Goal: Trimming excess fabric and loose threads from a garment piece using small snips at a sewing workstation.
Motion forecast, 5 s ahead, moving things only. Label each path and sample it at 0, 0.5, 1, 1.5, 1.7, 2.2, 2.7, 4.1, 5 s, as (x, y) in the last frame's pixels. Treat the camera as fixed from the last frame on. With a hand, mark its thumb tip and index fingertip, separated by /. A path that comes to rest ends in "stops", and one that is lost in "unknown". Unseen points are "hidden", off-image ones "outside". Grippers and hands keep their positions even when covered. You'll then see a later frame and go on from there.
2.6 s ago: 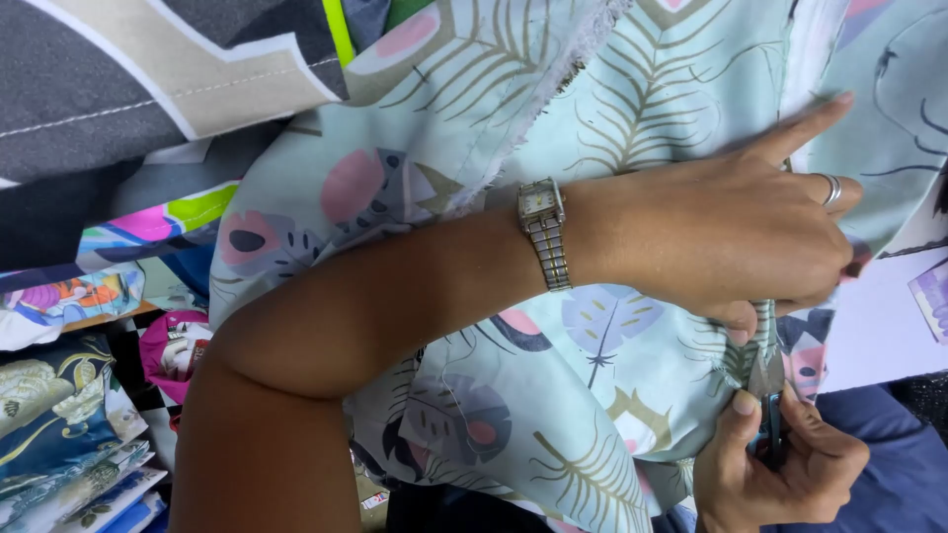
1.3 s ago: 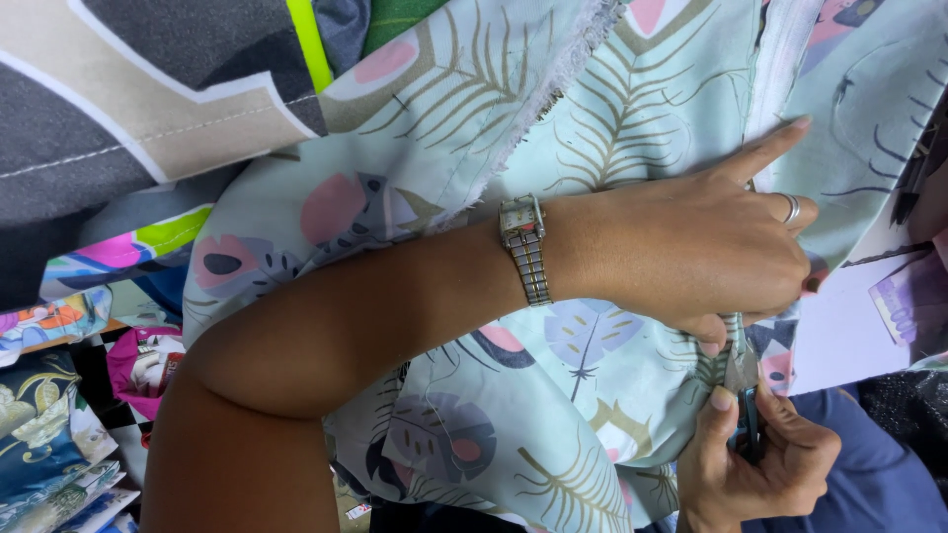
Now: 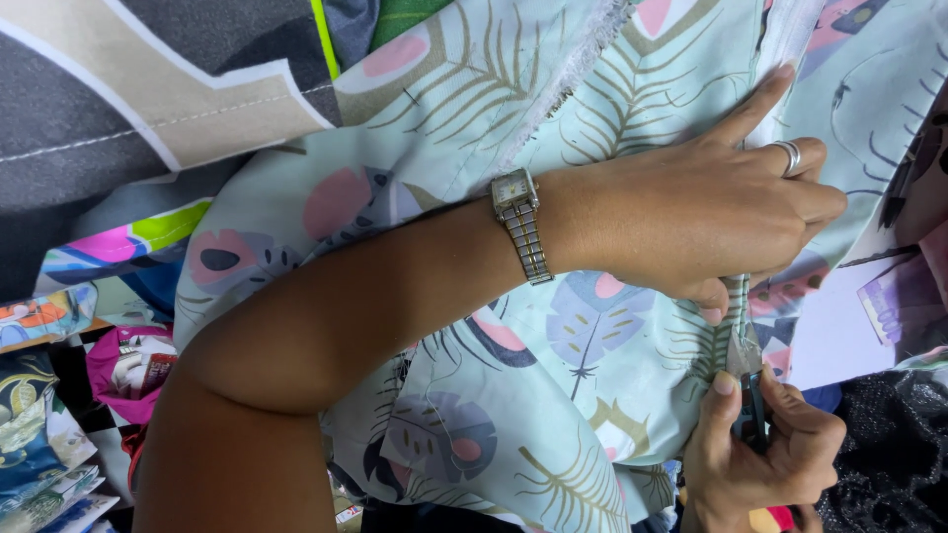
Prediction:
small thread snips with blue and black handles: (748, 375) (756, 382) (749, 369) (750, 365) (753, 365) (756, 370) (753, 358) (758, 352) (750, 336)
mint green feather-print fabric piece: (585, 289) (586, 287) (587, 288) (585, 286) (585, 286) (586, 285) (588, 285) (587, 283) (584, 262)
left hand: (706, 307)/(709, 256) (710, 310)/(705, 260) (708, 311)/(705, 259) (709, 311)/(708, 263) (708, 319)/(705, 266) (711, 315)/(704, 265) (711, 319)/(702, 265) (710, 312)/(696, 262) (711, 241)/(697, 234)
right hand: (732, 380)/(769, 402) (741, 388)/(772, 408) (733, 376)/(772, 395) (733, 372)/(769, 394) (729, 370)/(774, 402) (742, 374)/(771, 401) (738, 362)/(774, 392) (749, 356)/(780, 375) (732, 342)/(774, 350)

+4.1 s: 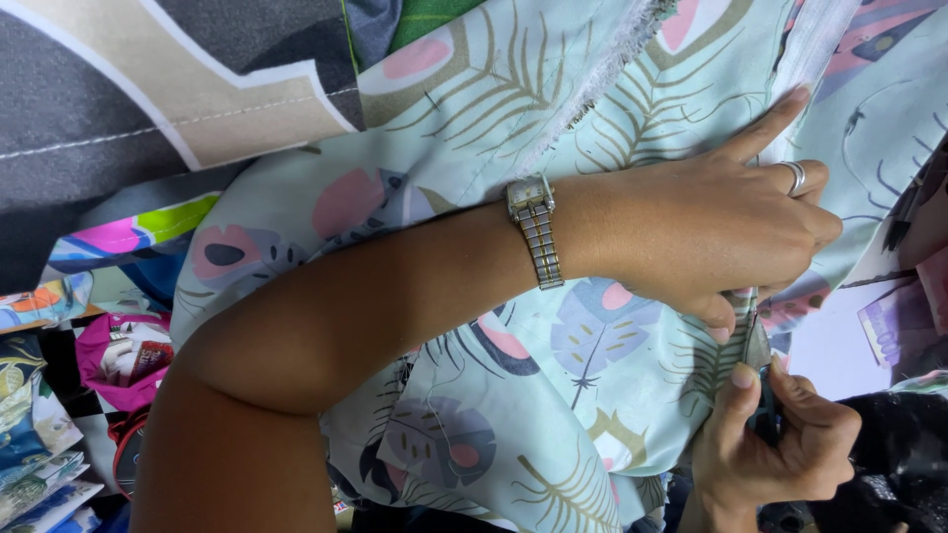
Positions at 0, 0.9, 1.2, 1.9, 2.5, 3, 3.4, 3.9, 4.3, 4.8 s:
small thread snips with blue and black handles: (761, 370) (754, 354) (757, 357) (762, 344) (763, 357) (765, 336) (776, 348) (766, 343) (756, 343) (758, 325)
mint green feather-print fabric piece: (594, 293) (594, 273) (595, 278) (592, 275) (594, 275) (593, 276) (595, 277) (595, 274) (599, 268) (599, 267)
left hand: (716, 329)/(705, 278) (723, 259)/(711, 252) (721, 282)/(697, 256) (729, 287)/(769, 247) (728, 307)/(764, 242) (722, 300)/(762, 251) (771, 335)/(767, 236) (755, 296)/(721, 226) (729, 269)/(713, 235) (716, 278)/(714, 246)
right hand: (752, 374)/(782, 394) (736, 359)/(776, 369) (742, 361)/(778, 375) (745, 348)/(784, 374) (747, 358)/(785, 380) (749, 340)/(787, 366) (769, 348)/(790, 369) (755, 346)/(783, 364) (736, 350)/(778, 356) (734, 328)/(779, 342)

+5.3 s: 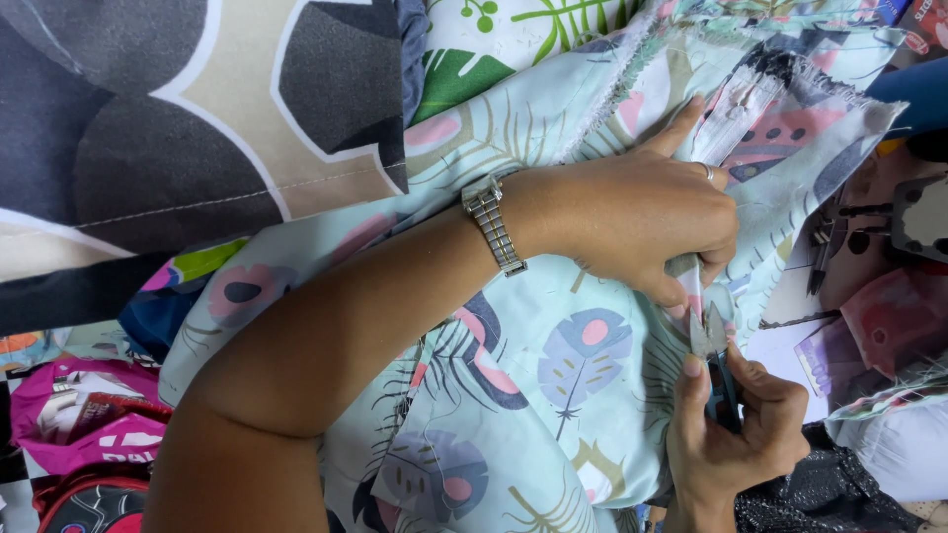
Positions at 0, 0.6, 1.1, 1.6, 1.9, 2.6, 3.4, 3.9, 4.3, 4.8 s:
small thread snips with blue and black handles: (714, 358) (715, 361) (714, 360) (717, 369) (718, 352) (721, 355) (709, 349) (712, 340) (723, 350) (717, 338)
left hand: (680, 316)/(678, 289) (675, 315)/(681, 285) (673, 311)/(688, 280) (676, 308)/(686, 282) (675, 300)/(653, 267) (670, 311)/(690, 284) (675, 297)/(663, 264) (682, 302)/(670, 257) (682, 301)/(669, 258) (679, 308)/(666, 266)
right hand: (694, 359)/(733, 375) (703, 363)/(732, 380) (699, 365)/(733, 382) (702, 370)/(738, 387) (703, 357)/(738, 368) (716, 357)/(741, 371) (694, 355)/(730, 357) (695, 344)/(736, 359) (715, 352)/(742, 364) (702, 342)/(739, 348)

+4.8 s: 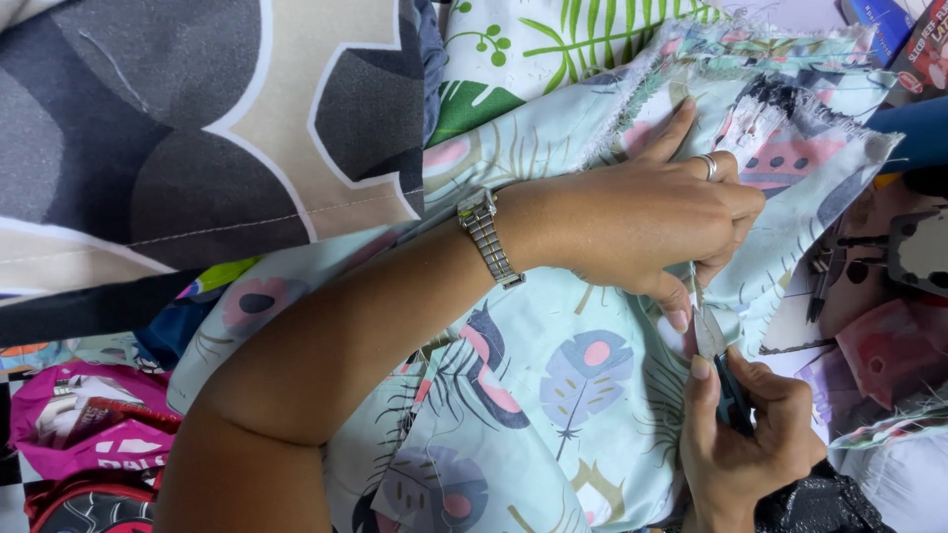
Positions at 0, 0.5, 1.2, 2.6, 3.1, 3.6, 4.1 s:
left hand: (681, 328)/(669, 286) (676, 321)/(685, 277) (684, 308)/(673, 271) (685, 316)/(681, 275) stops
right hand: (703, 362)/(740, 369) (713, 359)/(744, 373) (702, 360)/(732, 367) (704, 367)/(728, 367) (704, 354)/(732, 356) (705, 343)/(736, 350) (715, 347)/(742, 357)

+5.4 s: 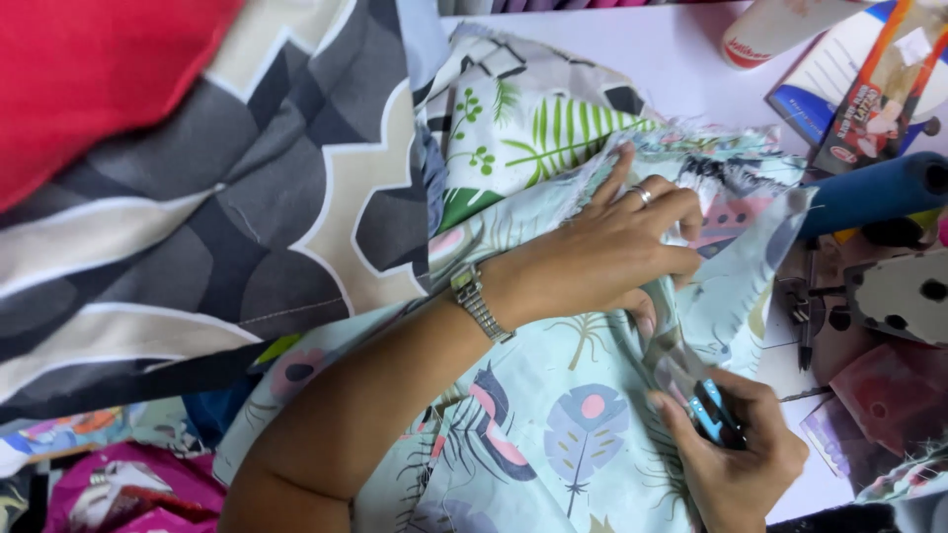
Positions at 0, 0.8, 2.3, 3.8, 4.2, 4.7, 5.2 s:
small thread snips with blue and black handles: (696, 398) (721, 437) (716, 392) (702, 366) stops
mint green feather-print fabric piece: (587, 366) (660, 368) (616, 352) (610, 358) stops
left hand: (651, 325)/(662, 283) (693, 343)/(731, 321) (681, 361)/(668, 334) (666, 364)/(659, 334) (660, 360)/(655, 332) stops
right hand: (654, 398)/(710, 379) (735, 440)/(723, 398) (679, 391)/(696, 392) (685, 365)/(710, 391) (679, 367)/(705, 390) (673, 358)/(709, 392) (678, 354)/(713, 387)

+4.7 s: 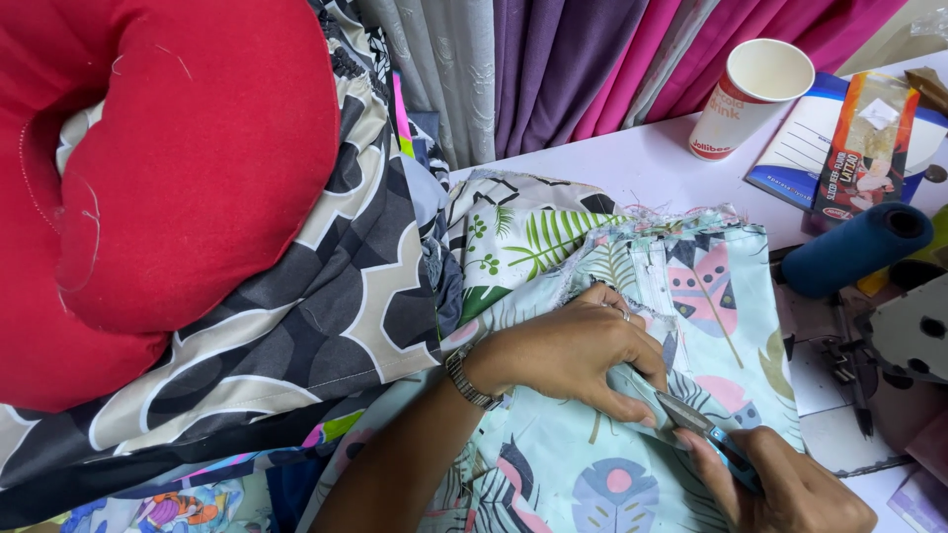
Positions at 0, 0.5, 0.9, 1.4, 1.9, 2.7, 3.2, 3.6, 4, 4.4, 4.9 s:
small thread snips with blue and black handles: (709, 434) (709, 432) (748, 432) (774, 467) (732, 462) (703, 415) (699, 413) (709, 420) (703, 415) stops
mint green feather-print fabric piece: (615, 432) (615, 431) (614, 427) (655, 415) (640, 419) (631, 418) stops
left hand: (650, 425)/(648, 400) (650, 424)/(647, 401) (655, 418)/(654, 396) (657, 386)/(663, 355) (678, 410)/(673, 388) (665, 403)/(663, 388) (662, 404)/(662, 386) (665, 408)/(668, 390) (665, 405)/(665, 386) stops
right hand: (686, 430)/(733, 465) (686, 424)/(732, 458) (683, 444)/(715, 432) (720, 430)/(761, 465) (713, 436)/(728, 456) (680, 424)/(728, 442) (684, 424)/(726, 443) (695, 423)/(730, 450) (691, 424)/(728, 449) (690, 423)/(730, 450) (688, 416)/(727, 439)

